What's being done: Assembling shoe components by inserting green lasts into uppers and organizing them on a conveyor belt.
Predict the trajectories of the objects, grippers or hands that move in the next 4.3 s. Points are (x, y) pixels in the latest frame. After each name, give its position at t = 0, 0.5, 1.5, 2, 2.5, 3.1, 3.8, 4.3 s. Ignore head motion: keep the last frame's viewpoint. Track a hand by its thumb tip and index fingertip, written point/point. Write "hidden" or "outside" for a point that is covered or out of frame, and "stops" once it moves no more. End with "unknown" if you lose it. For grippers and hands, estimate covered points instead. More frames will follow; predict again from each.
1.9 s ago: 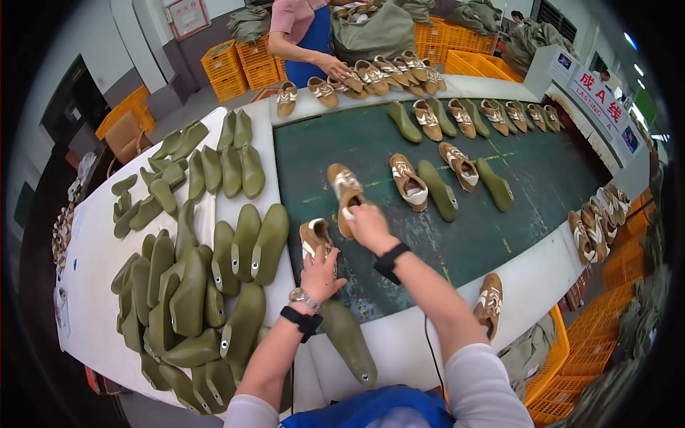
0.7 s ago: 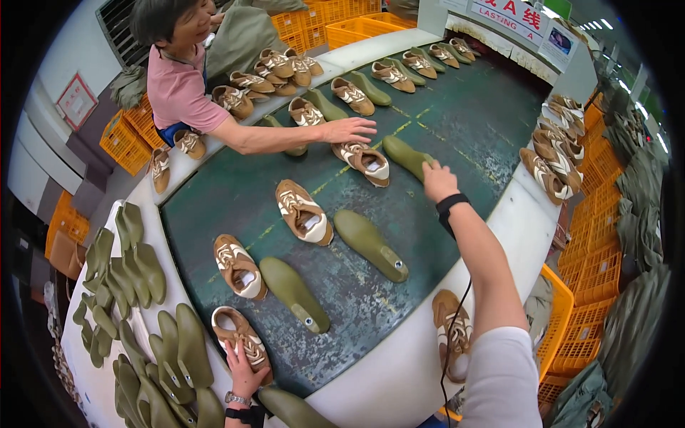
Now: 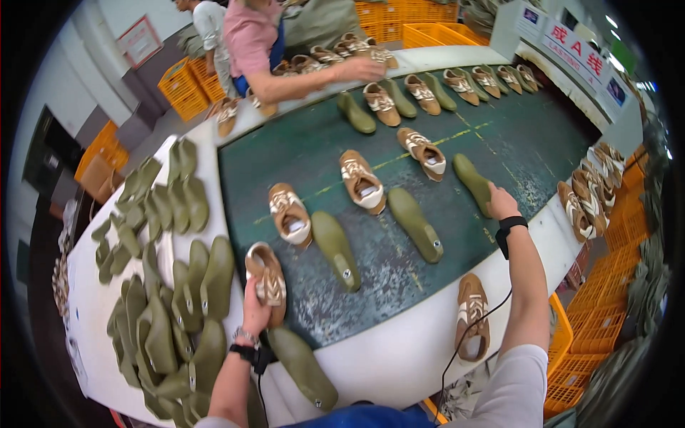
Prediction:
brown sneaker with white stripes: (267, 281) (260, 372) (272, 357) (291, 367) (286, 371) (232, 362) (242, 355) (258, 318)
green shoe last: (303, 367) (303, 367) (303, 367) (303, 367) (301, 360) (300, 352) (290, 293) (302, 285)
left hand: (271, 299)/(260, 280) (220, 392)/(219, 365) (253, 409)/(241, 405) (260, 410)/(250, 404) (264, 400)/(265, 395) (210, 380)/(200, 370) (221, 376)/(212, 367) (247, 371)/(228, 354)
right hand: (492, 201)/(490, 186) (317, 362)/(289, 349) (293, 410)/(265, 406) (298, 415)/(279, 417) (293, 408)/(281, 401) (309, 395)/(301, 372) (295, 324)/(284, 302) (263, 367)/(256, 355)

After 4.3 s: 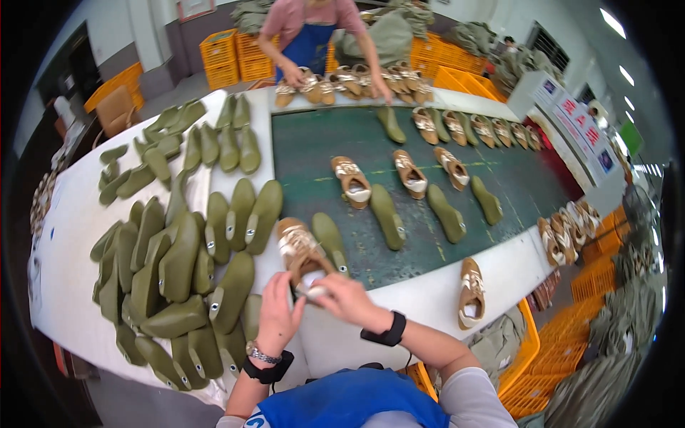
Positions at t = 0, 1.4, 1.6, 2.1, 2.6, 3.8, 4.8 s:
brown sneaker with white stripes: (305, 259) (315, 204) stops
brown sneaker with white stripes: (471, 292) (471, 292) (471, 292) (471, 292) (448, 300) (382, 338) (387, 329)
green shoe last: (263, 216) (261, 221) (300, 257) (319, 342) (327, 347) (290, 330) (290, 330)
green shoe last: (240, 214) (244, 218) (278, 249) (291, 329) (259, 340) stops
left hand: (298, 301)/(290, 276) (254, 218)/(246, 227) (282, 271)/(270, 279) (315, 369)/(290, 360) (358, 338)/(347, 317) (364, 343)/(355, 343) (366, 344)/(356, 344)
right hand: (317, 297)/(314, 284) (409, 338)/(406, 332) (367, 330)/(369, 309) (340, 336)/(333, 314) (422, 320)/(430, 306) (384, 341)/(379, 329) (396, 410)/(391, 398)

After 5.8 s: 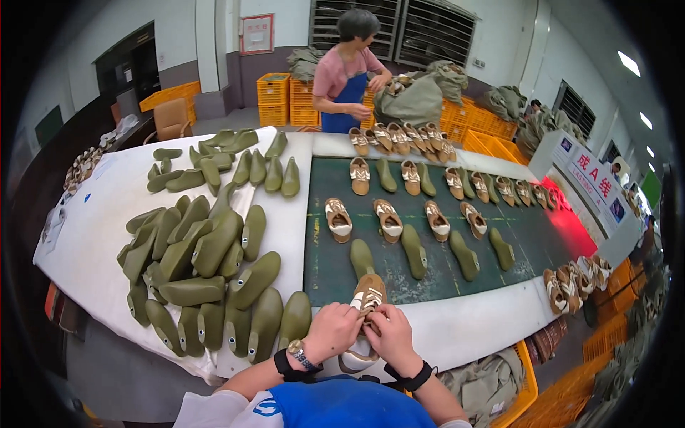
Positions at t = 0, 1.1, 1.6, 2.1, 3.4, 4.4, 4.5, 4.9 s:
brown sneaker with white stripes: (364, 316) (363, 310) (360, 301) (346, 317) (390, 320) (377, 324) stops
green shoe last: (295, 319) (295, 319) (295, 319) (295, 319) (295, 319) (332, 283) (321, 275) (315, 266)
green shoe last: (265, 323) (265, 323) (265, 323) (265, 323) (265, 323) (293, 320) stops
left hand: (361, 320)/(357, 318) (350, 310)/(350, 307) (354, 316)/(356, 305) (362, 324)/(352, 326) (367, 384)/(404, 369) (294, 350)/(288, 329) stops
right hand: (365, 327)/(369, 318) (354, 318)/(355, 316) (363, 310)/(363, 299) (373, 316)/(369, 307) (385, 368)/(392, 362) (322, 299)/(323, 294) (319, 284)/(318, 278) (311, 288)/(310, 273)

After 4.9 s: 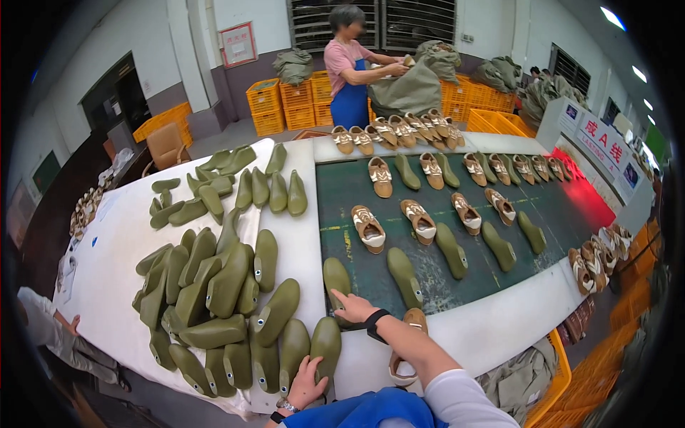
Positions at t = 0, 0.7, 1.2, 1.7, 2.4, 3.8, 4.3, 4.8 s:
brown sneaker with white stripes: (409, 346) (423, 348) (461, 334) (441, 347) (455, 318) (419, 363) stops
brown sneaker with white stripes: hidden hidden hidden hidden hidden (325, 258) (322, 248) (372, 324)
green shoe last: (339, 290) (358, 292) stops
right hand: (337, 311)/(335, 294) (401, 388)/(403, 380) (414, 365)/(421, 363) (404, 372)/(411, 369) (404, 364)/(410, 357) (364, 313)/(361, 301) (327, 254)/(334, 250) (401, 265)/(406, 285)

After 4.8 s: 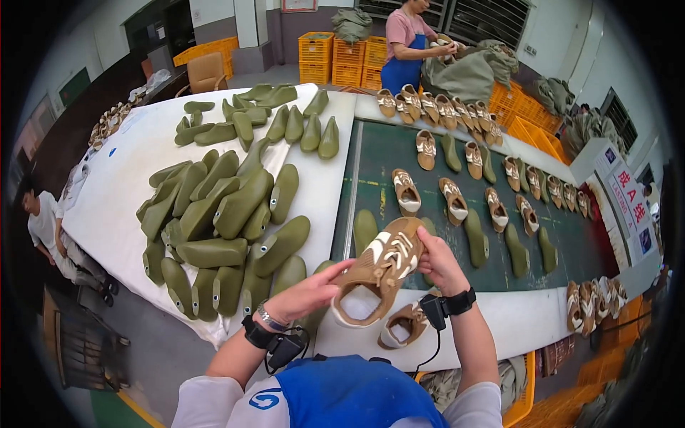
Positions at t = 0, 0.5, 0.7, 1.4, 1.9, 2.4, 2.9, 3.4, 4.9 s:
brown sneaker with white stripes: (378, 272) (383, 294) (385, 287) (388, 250) (383, 278) (386, 282) (367, 316) (359, 311) (362, 317)
left hand: (347, 293)/(355, 262) (369, 288)/(371, 270) (368, 287)/(368, 265) (380, 293)/(386, 285) (368, 267)/(377, 257) (368, 283)/(378, 273) (356, 312)/(363, 303) (348, 317)/(351, 308) (280, 325)/(283, 309)
right hand: (418, 227)/(417, 248) (395, 291)/(401, 273) (395, 291)/(397, 278) (390, 290)/(388, 284) (393, 293)/(390, 287) (411, 289)/(419, 280) (394, 353)/(399, 344) (395, 336)/(398, 322) (391, 352)/(401, 348)

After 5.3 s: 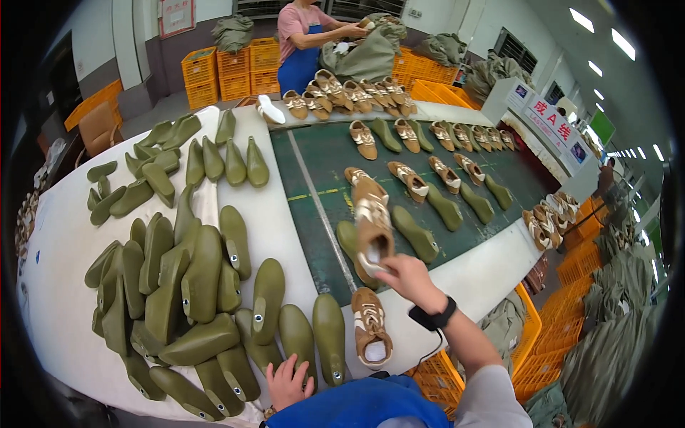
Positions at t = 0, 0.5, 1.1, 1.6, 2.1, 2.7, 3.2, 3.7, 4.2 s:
brown sneaker with white stripes: (372, 229) (308, 211) (320, 212) stops
brown sneaker with white stripes: hidden hidden (273, 136) (273, 136) (330, 243) (330, 305) (314, 340) (318, 339) (320, 338)
left hand: (309, 380)/(304, 365) (313, 382)/(305, 365) (311, 376)/(306, 363) (312, 372)/(304, 358) (318, 366)/(311, 352) (317, 372)/(314, 349) (322, 370)/(299, 344) (321, 370)/(306, 356) (311, 370)/(302, 362)
right hand: (376, 276)/(383, 271) (324, 242)/(320, 229) (380, 295)/(379, 276) (295, 275)/(294, 251) (329, 271)/(336, 242) (358, 331)/(333, 298) (355, 360)/(349, 315) (349, 357)/(339, 345) (348, 361)/(327, 360)

